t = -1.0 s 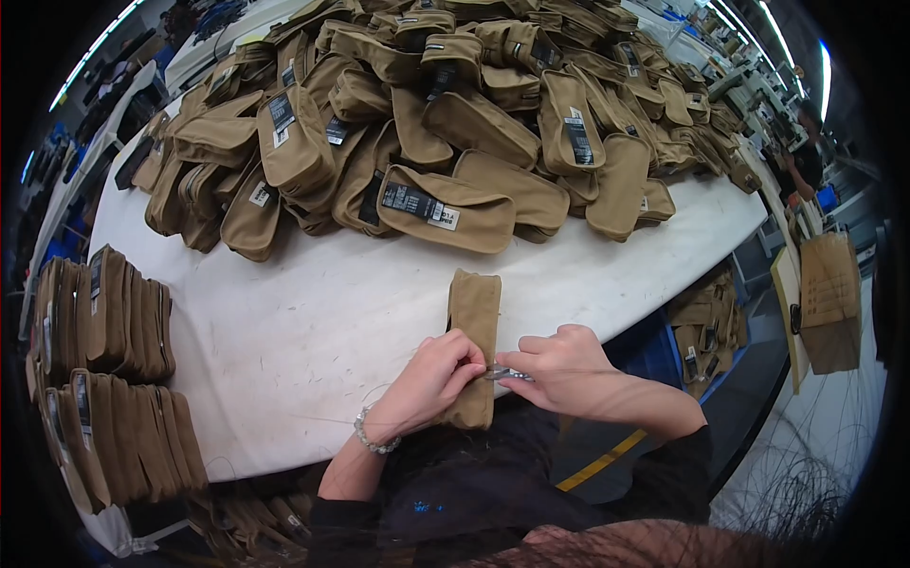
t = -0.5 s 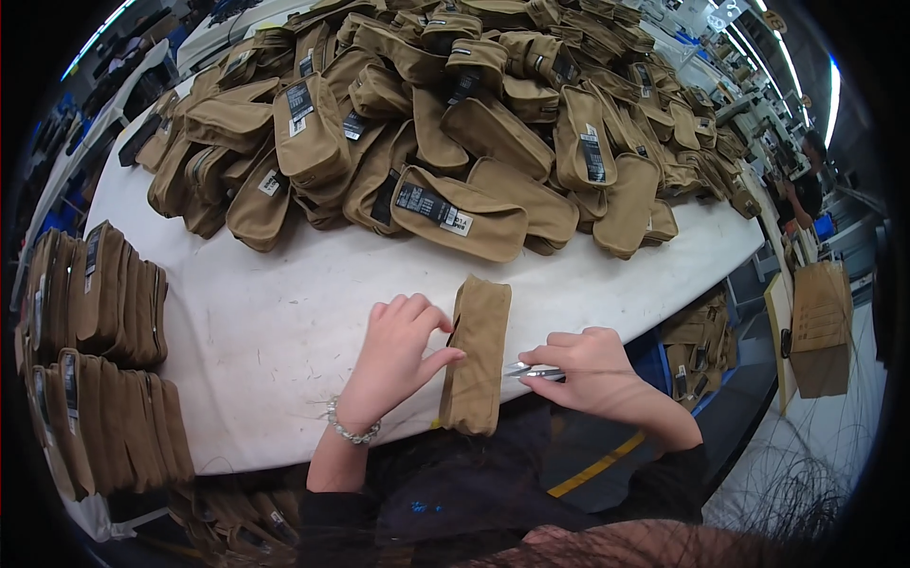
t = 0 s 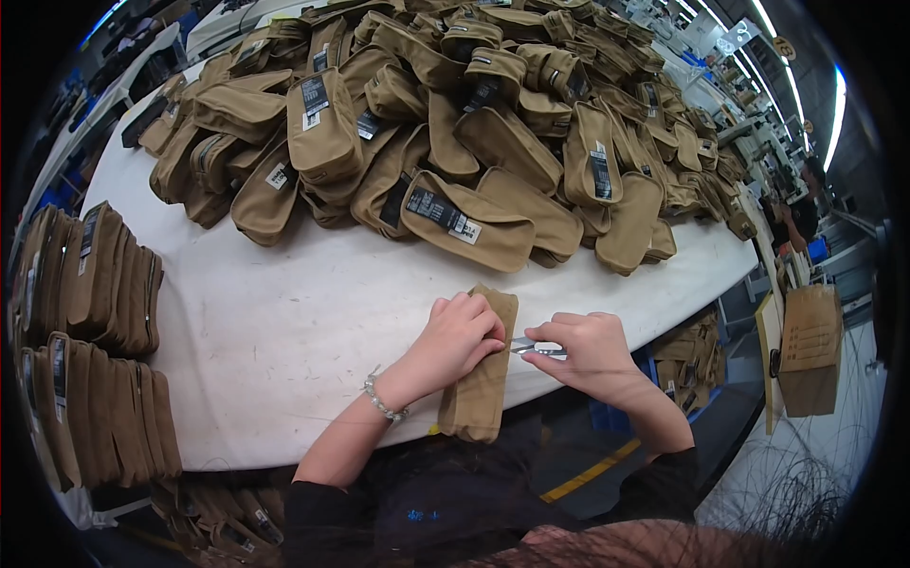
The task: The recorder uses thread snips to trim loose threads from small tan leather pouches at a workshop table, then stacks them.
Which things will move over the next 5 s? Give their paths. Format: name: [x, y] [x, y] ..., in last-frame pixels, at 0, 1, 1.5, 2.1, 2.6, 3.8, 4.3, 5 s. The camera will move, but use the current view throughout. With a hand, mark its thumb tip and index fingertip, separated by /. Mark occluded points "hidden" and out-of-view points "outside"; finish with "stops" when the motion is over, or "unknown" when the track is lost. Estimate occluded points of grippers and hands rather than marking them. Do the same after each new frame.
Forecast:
tan pouch: [482, 365] [481, 366] [480, 366] [484, 366] [481, 365] [485, 380] [482, 383] [479, 397]
metal thread snips: [539, 348] [532, 353] [536, 357] [531, 348] [547, 341] [534, 357] [537, 348] [522, 385]
right hand: [529, 357]/[532, 338] [523, 363]/[530, 347] [528, 365]/[534, 351] [522, 357]/[529, 341] [538, 352]/[542, 331] [520, 393]/[524, 371] [519, 374]/[527, 347] [522, 398]/[512, 380]

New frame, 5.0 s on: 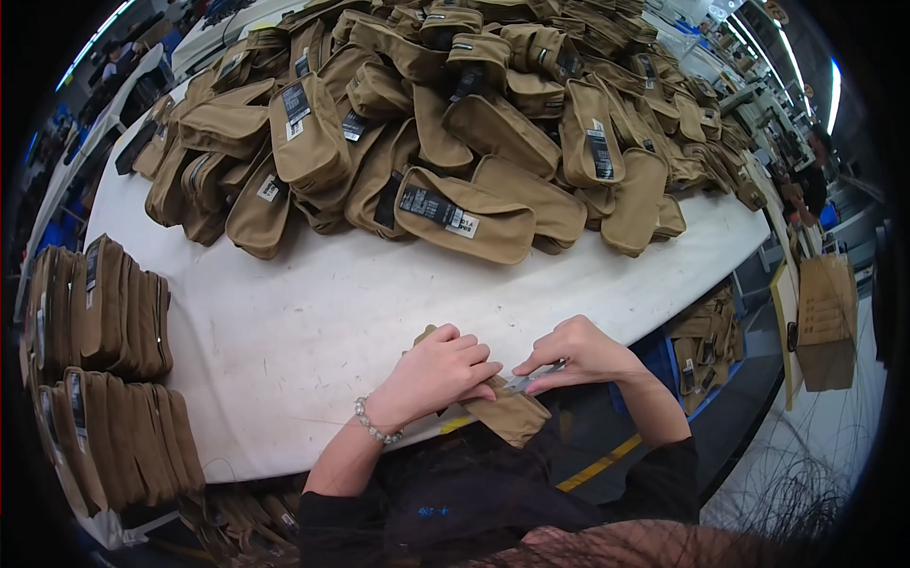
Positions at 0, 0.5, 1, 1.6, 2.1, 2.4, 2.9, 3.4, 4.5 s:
tan pouch: [489, 392] [488, 393] [486, 394] [484, 390] [494, 389] [494, 391] [492, 398] [496, 410] [502, 400]
metal thread snips: [532, 378] [541, 369] [527, 369] [565, 340] [530, 383] [543, 408] [535, 419] [523, 418] [543, 408]
left hand: [494, 399]/[491, 371] [494, 401]/[497, 370] [493, 407]/[494, 369] [492, 380]/[491, 369] [485, 372]/[480, 370] [489, 380]/[482, 369] [492, 392]/[473, 382] [488, 397]/[482, 408] [486, 391]/[483, 401]
right hand: [532, 391]/[521, 373] [534, 388]/[525, 375] [521, 385]/[513, 371] [563, 356]/[555, 330] [522, 383]/[535, 363] [520, 404]/[540, 385] [508, 415]/[528, 396] [502, 419]/[519, 402] [523, 414]/[531, 402]

